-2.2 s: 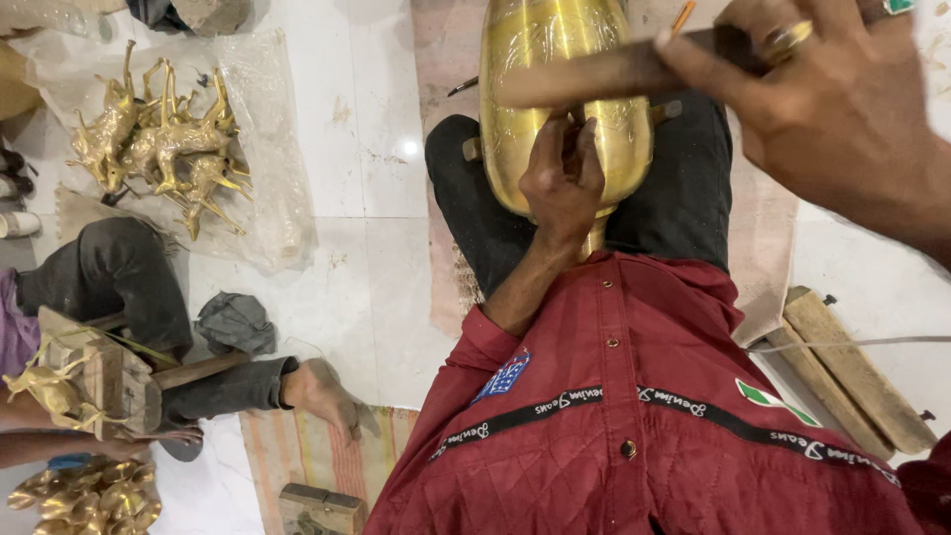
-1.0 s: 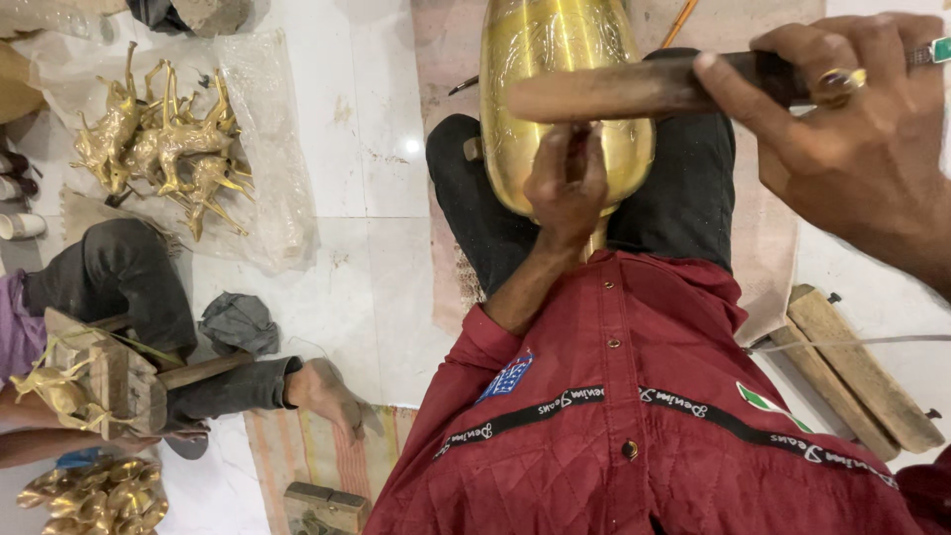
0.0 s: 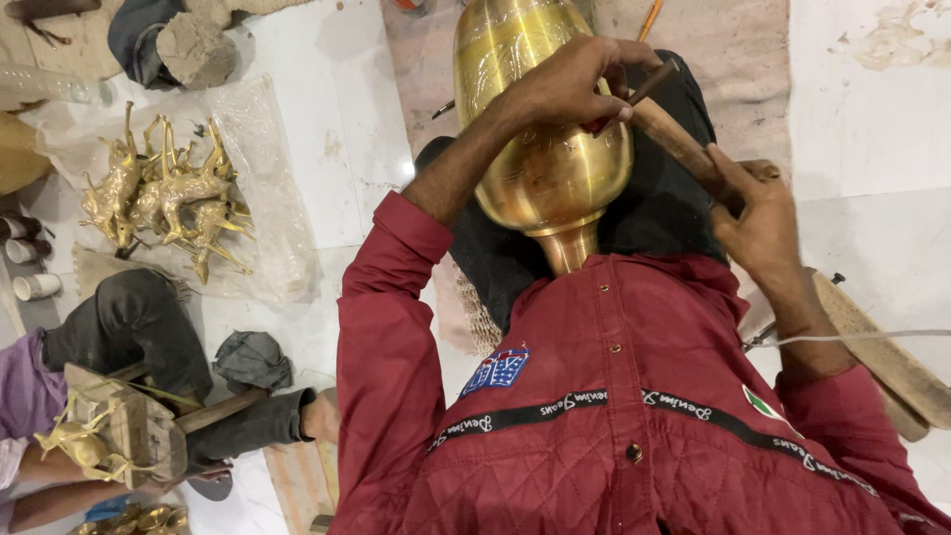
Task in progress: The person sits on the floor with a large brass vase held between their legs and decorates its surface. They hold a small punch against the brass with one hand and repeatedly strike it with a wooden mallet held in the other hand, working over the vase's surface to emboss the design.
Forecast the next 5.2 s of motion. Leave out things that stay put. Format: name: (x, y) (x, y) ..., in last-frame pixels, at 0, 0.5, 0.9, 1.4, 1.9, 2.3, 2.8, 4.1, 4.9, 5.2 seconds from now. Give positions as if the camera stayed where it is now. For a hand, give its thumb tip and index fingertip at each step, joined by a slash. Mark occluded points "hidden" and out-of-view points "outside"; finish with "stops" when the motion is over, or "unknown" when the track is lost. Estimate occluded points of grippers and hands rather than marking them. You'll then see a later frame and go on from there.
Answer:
wooden mallet stick: (687, 152) (765, 102) (763, 112) (760, 135) (721, 146) (773, 135) (765, 145) (676, 138) (646, 73) (633, 60)
small metal punch: (642, 91) (651, 99) (652, 111) (657, 115) (650, 124) (652, 125) (650, 129) (528, 63) (542, 100) (556, 102)
left hand: (626, 113)/(657, 65) (634, 121)/(666, 71) (635, 126)/(675, 80) (635, 131)/(673, 91) (632, 144)/(646, 118) (628, 148)/(672, 103) (623, 149)/(664, 115) (535, 92)/(521, 38) (550, 120)/(534, 70) (557, 126)/(552, 86)
right hand: (720, 206)/(716, 149) (749, 180)/(773, 115) (736, 188)/(771, 122) (730, 207)/(769, 138) (723, 208)/(756, 153) (719, 208)/(779, 151) (715, 219)/(761, 153) (710, 199)/(703, 145) (731, 74)/(673, 50) (717, 80)/(667, 39)

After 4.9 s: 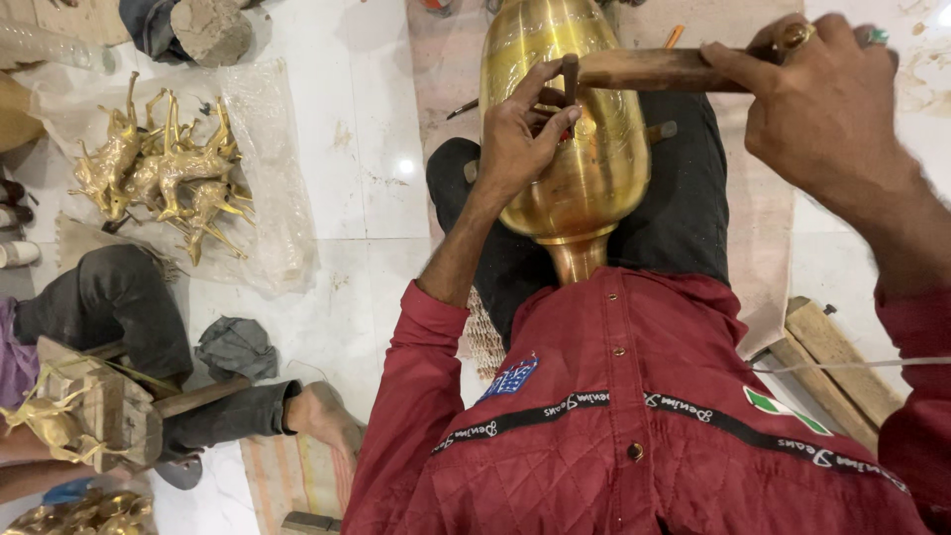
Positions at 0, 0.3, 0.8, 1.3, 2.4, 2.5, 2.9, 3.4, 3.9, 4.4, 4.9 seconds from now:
wooden mallet stick: (687, 70) (677, 52) (725, 84) (764, 151) (763, 141) (798, 130) (744, 121) (719, 66) (755, 5) (645, 19) (663, 24)
small metal punch: (571, 89) (584, 93) (616, 101) (632, 126) (633, 120) (633, 120) (629, 112) (618, 88) (591, 80) (575, 85) (555, 80)
left hand: (576, 111)/(566, 57) (582, 118)/(582, 76) (604, 121)/(629, 73) (604, 135)/(640, 112) (610, 127)/(645, 101) (612, 127)/(645, 100) (607, 113)/(644, 90) (603, 103)/(621, 70) (590, 101)/(590, 63) (582, 106)/(572, 72) (568, 100)/(539, 61)
right hand: (774, 80)/(718, 49) (760, 83)/(717, 33) (765, 147)/(767, 72) (741, 214)/(776, 165) (760, 208)/(784, 156) (770, 206)/(807, 152) (780, 182)/(796, 124) (789, 114)/(774, 61) (771, 36)/outside (743, 31)/(708, 11) (768, 33)/(709, 10)

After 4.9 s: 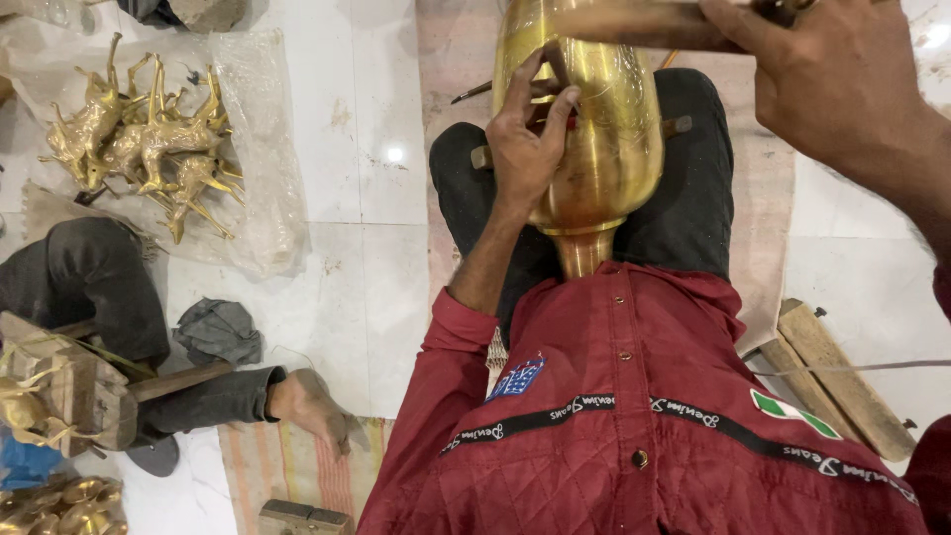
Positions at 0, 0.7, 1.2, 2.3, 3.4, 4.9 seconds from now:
wooden mallet stick: (676, 24) (706, 5) (671, 17) (753, 77) (757, 162) (781, 39)
small metal punch: (560, 74) (582, 71) (591, 69) (617, 88) (646, 134) (605, 85)
left hand: (572, 96)/(545, 54) (589, 96)/(573, 50) (589, 93)/(584, 44) (604, 106)/(622, 55) (621, 140)/(661, 116) (600, 109)/(604, 66)
right hand: (780, 40)/(725, 13) (747, 24)/(730, 11) (781, 41)/(739, 8) (764, 138)/(780, 65) (746, 223)/(780, 171) (787, 86)/(800, 13)

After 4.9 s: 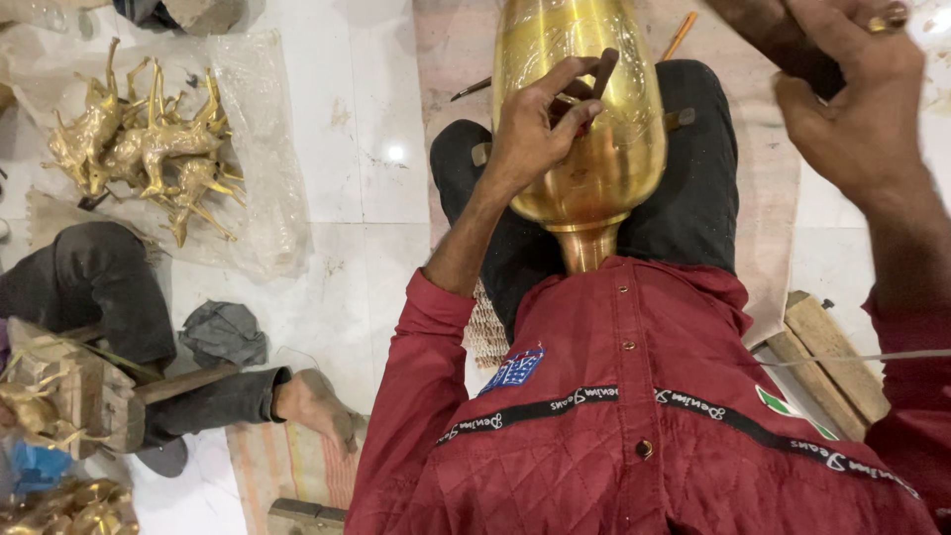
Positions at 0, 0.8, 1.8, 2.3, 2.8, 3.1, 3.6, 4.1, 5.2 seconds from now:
wooden mallet stick: (773, 33) (706, 48) (772, 66) (704, 119) (760, 59) (727, 100) (734, 145) (763, 164) (690, 133)
small metal punch: (600, 82) (603, 84) (624, 95) (608, 88) (619, 92) (631, 105) (638, 125) (642, 140) (610, 105)
left hand: (596, 107)/(598, 64) (601, 105)/(604, 60) (606, 116)/(629, 73) (603, 113)/(615, 64) (605, 115)/(628, 64) (619, 125)/(644, 77) (599, 125)/(649, 104) (610, 140)/(654, 121) (600, 128)/(617, 75)
right hand: (780, 79)/(790, 7) (784, 97)/(766, 41) (756, 142)/(779, 65) (742, 184)/(737, 127) (761, 135)/(778, 63) (761, 154)/(776, 109) (747, 207)/(776, 148) (736, 227)/(770, 177) (733, 190)/(732, 140)

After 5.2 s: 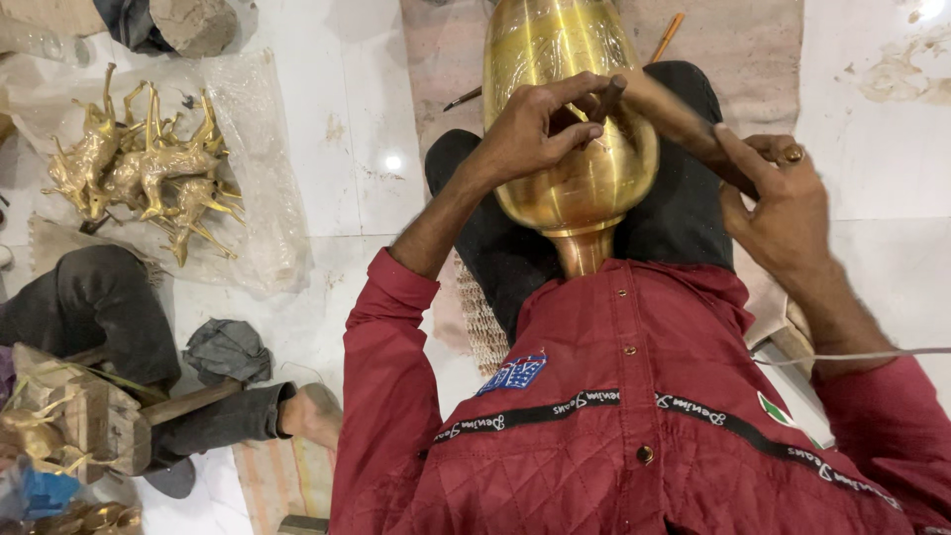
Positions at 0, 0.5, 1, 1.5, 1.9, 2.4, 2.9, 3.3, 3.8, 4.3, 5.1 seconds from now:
wooden mallet stick: (687, 129) (741, 80) (763, 115) (708, 174) (724, 173) (775, 167) (737, 155) (779, 107) (773, 62) (751, 11) (675, 48)
small metal punch: (605, 104) (610, 111) (624, 130) (627, 156) (626, 147) (626, 156) (631, 142) (624, 128) (615, 107) (606, 90) (588, 124)
left hand: (595, 128)/(611, 74) (602, 131)/(621, 83) (596, 136)/(640, 106) (593, 154)/(639, 143) (601, 150)/(641, 134) (605, 159)/(643, 141) (594, 146)/(636, 130) (598, 139)/(632, 111) (601, 128)/(612, 89) (598, 113)/(603, 72) (602, 135)/(581, 107)
right hand: (732, 184)/(729, 134) (758, 152)/(768, 89) (756, 193)/(781, 124) (736, 232)/(762, 186) (730, 238)/(755, 190) (756, 232)/(786, 184) (767, 210)/(790, 159) (766, 181)/(784, 120) (768, 118)/(783, 51) (770, 64)/outside (782, 47)/(717, 23)

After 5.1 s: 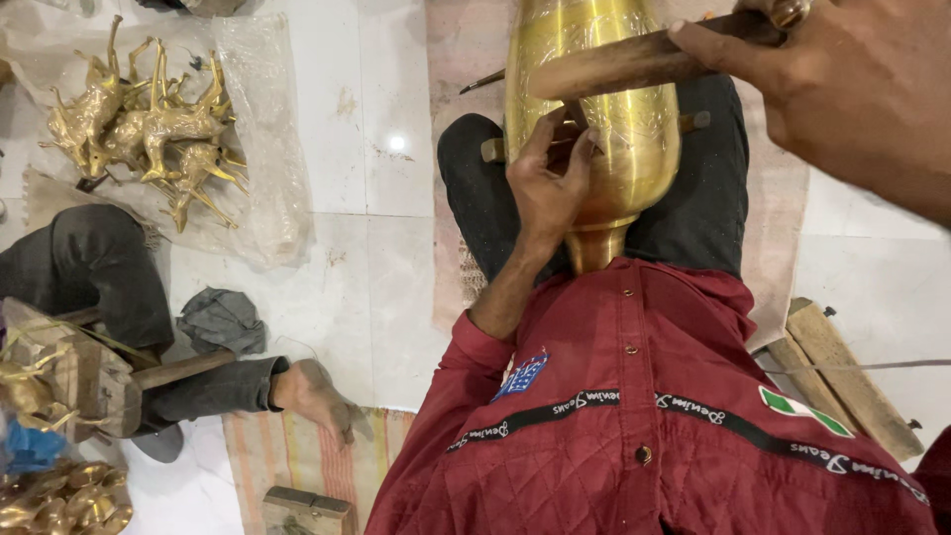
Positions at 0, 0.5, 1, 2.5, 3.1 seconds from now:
wooden mallet stick: (661, 56) (650, 112) (681, 151) (706, 242) (761, 258)
small metal punch: (580, 122) (566, 169) (586, 171) (634, 230) (638, 239)
left hand: (592, 134)/(574, 105) (578, 179)/(564, 155) (589, 195)/(582, 164) (622, 245)/(639, 216) (626, 251)/(648, 224)
right hand: (759, 66)/(701, 37) (747, 136)/(696, 112) (773, 192)/(725, 161) (735, 282)/(735, 250) (736, 294)/(761, 257)

